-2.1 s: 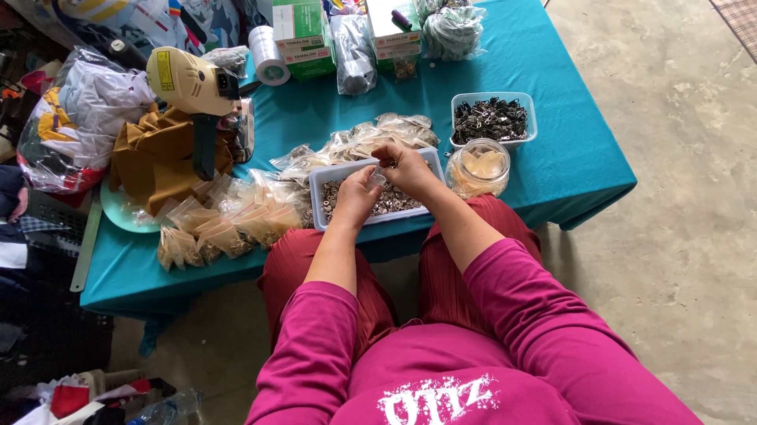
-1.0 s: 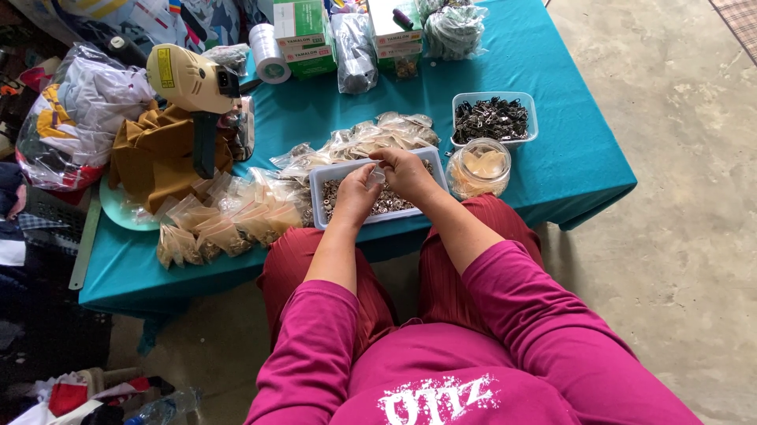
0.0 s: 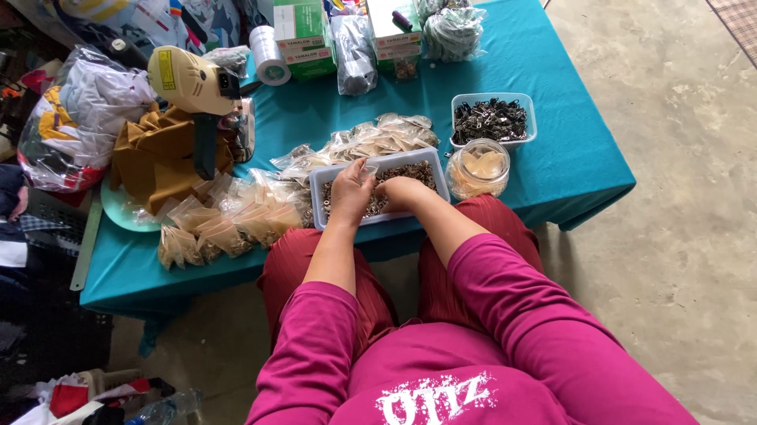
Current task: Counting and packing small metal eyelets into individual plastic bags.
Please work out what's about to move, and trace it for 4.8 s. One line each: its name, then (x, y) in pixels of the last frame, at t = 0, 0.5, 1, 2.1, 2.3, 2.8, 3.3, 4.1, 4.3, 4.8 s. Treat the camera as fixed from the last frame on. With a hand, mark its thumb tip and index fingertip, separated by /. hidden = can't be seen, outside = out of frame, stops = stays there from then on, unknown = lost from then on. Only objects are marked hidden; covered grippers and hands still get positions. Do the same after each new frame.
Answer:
right hand: (380, 212)/(376, 200) (391, 205)/(381, 203) (394, 170)/(389, 159) (385, 170)/(376, 159) (384, 170)/(376, 160) (385, 171)/(375, 163) (382, 173)/(372, 167) (372, 156)/(360, 146) (377, 151)/(357, 146) (385, 179)/(372, 168)

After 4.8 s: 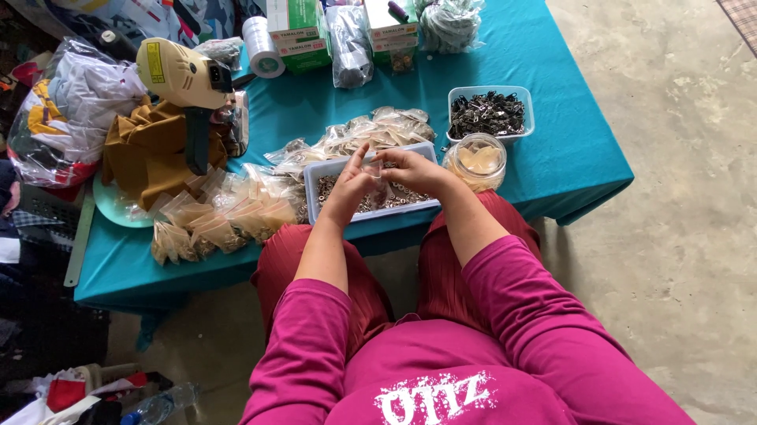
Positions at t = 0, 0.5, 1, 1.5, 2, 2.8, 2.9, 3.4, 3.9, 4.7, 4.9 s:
small clear zip bag: (374, 170) (379, 172) (387, 186) (439, 92) (425, 123) (425, 123) (425, 123) (425, 123) (425, 123) hidden hidden
small clear zip bag: hidden hidden hidden hidden hidden (487, 150) (485, 141) (396, 227) (388, 237) (407, 260) (413, 272)
left hand: (370, 181)/(367, 144) (393, 191)/(396, 177) (386, 207)/(390, 204) (379, 208)/(383, 197) (379, 207)/(384, 194) (400, 240)/(406, 223) (406, 244)/(412, 227) (380, 227)/(387, 213) (384, 236)/(385, 238) (407, 260)/(413, 255) (418, 271)/(423, 266)
right hand: (382, 174)/(369, 163) (382, 158)/(380, 154) (395, 179)/(391, 180) (445, 93)/(443, 93) (449, 128)/(451, 129) (509, 144)/(515, 143) (513, 148)/(513, 143) (412, 240)/(411, 237) (415, 236)/(414, 220) (412, 261)/(402, 257) (417, 267)/(410, 269)

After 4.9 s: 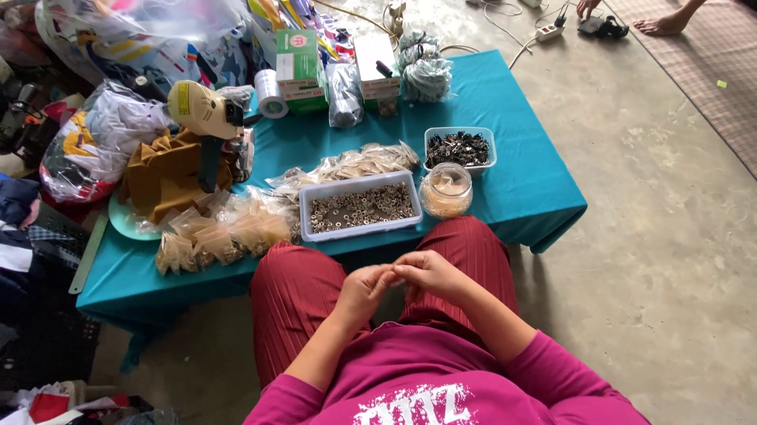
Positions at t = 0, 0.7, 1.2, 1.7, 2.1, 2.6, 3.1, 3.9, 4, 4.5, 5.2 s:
small clear zip bag: (393, 275) (401, 302) (396, 300) (393, 292) (383, 250) (336, 197) (330, 195) (331, 191) (334, 191) stops
left hand: (397, 273)/(401, 270) (408, 313)/(420, 298) (405, 320)/(414, 292) (400, 317)/(413, 293) (394, 268)/(406, 243) (330, 186)/(328, 173) (330, 181)/(321, 173) (342, 190)/(326, 176) (349, 195)/(330, 178) (362, 200)/(340, 181) (355, 196)/(337, 181)
right hand: (396, 270)/(390, 273) (404, 298)/(398, 319) (391, 304)/(394, 320) (388, 290)/(397, 311) (375, 259)/(372, 257) (386, 172)/(383, 171) (360, 211)/(362, 198) (363, 224)/(368, 211) (363, 229)/(364, 214) (375, 222)/(369, 224) (369, 228)/(366, 222)

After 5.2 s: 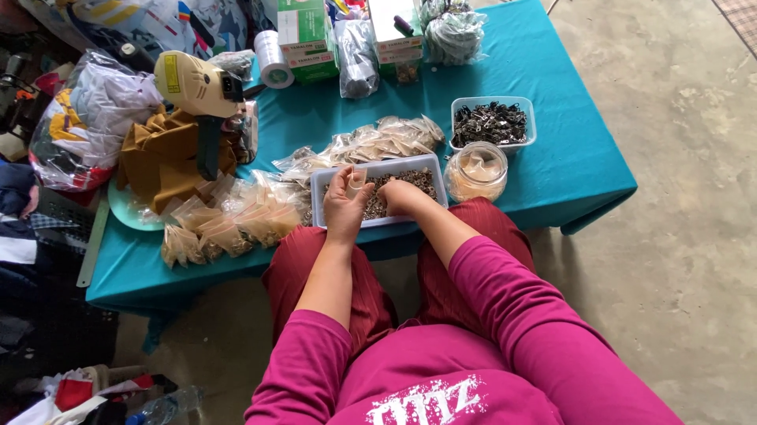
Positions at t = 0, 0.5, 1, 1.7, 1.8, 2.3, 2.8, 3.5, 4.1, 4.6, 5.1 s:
small clear zip bag: (356, 181) (360, 183) (361, 184) (369, 185) stops
pinch of metal eyelets: hidden (394, 186) (394, 184) (388, 169) (386, 167) (381, 168) (383, 170) (382, 170) (380, 169) hidden hidden
left hand: (375, 185)/(354, 167) (375, 190)/(357, 170) (375, 190)/(358, 171) (382, 193)/(368, 173) stops
right hand: (388, 214)/(385, 208) (391, 183)/(387, 173) (391, 178)/(388, 167) (391, 170)/(387, 156) (387, 170)/(383, 154) (380, 177)/(375, 157) (380, 178)/(373, 165) stops

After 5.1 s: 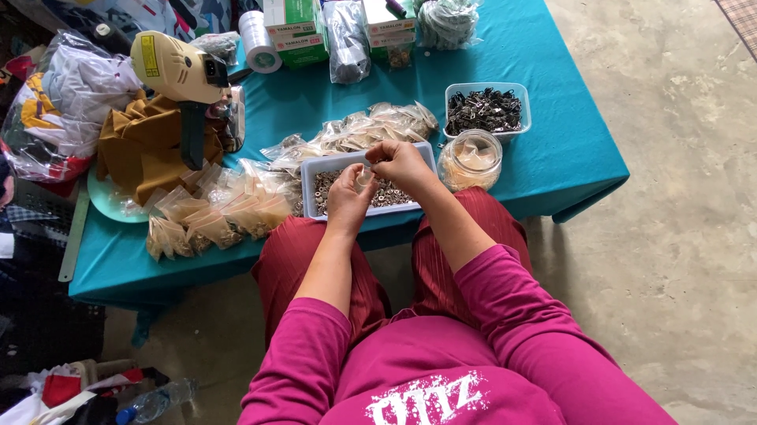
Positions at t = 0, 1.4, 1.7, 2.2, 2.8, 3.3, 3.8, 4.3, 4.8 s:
right hand: (376, 170)/(364, 155) (375, 172)/(361, 165) (372, 170)/(359, 164) (362, 142)/(350, 145) (367, 149)/(327, 150) (381, 181)/(382, 173) (383, 208)/(384, 196) (386, 200)/(375, 194) (386, 171)/(380, 159)

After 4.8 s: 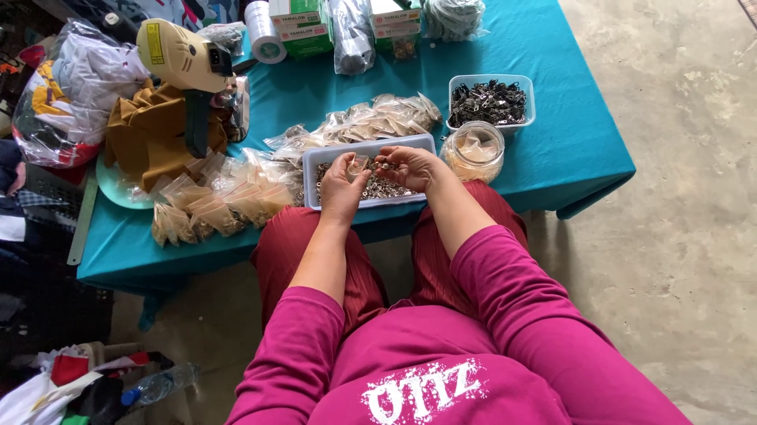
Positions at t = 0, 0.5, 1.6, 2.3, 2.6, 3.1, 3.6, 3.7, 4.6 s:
small clear zip bag: (357, 165) (363, 169) (364, 169) (361, 168) (362, 167) (371, 161) (374, 160) (373, 162) (379, 151)
pinch of metal eyelets: (386, 166) (386, 162) (368, 156) hidden hidden hidden hidden hidden hidden
left hand: (369, 172)/(355, 154) (375, 177)/(364, 159) (376, 177)/(367, 160) (375, 170)/(368, 159) (376, 171)/(369, 156) (387, 167)/(382, 149) (393, 191)/(389, 176) (390, 189)/(388, 177) (387, 175)/(389, 176)
right hand: (387, 161)/(381, 149) (386, 156)/(382, 142) (375, 158)/(363, 151) (363, 144)/(351, 137) (390, 160)/(366, 155) (370, 156)/(372, 152) (373, 148)/(373, 151) (371, 147)/(372, 149) (381, 129)/(381, 135)

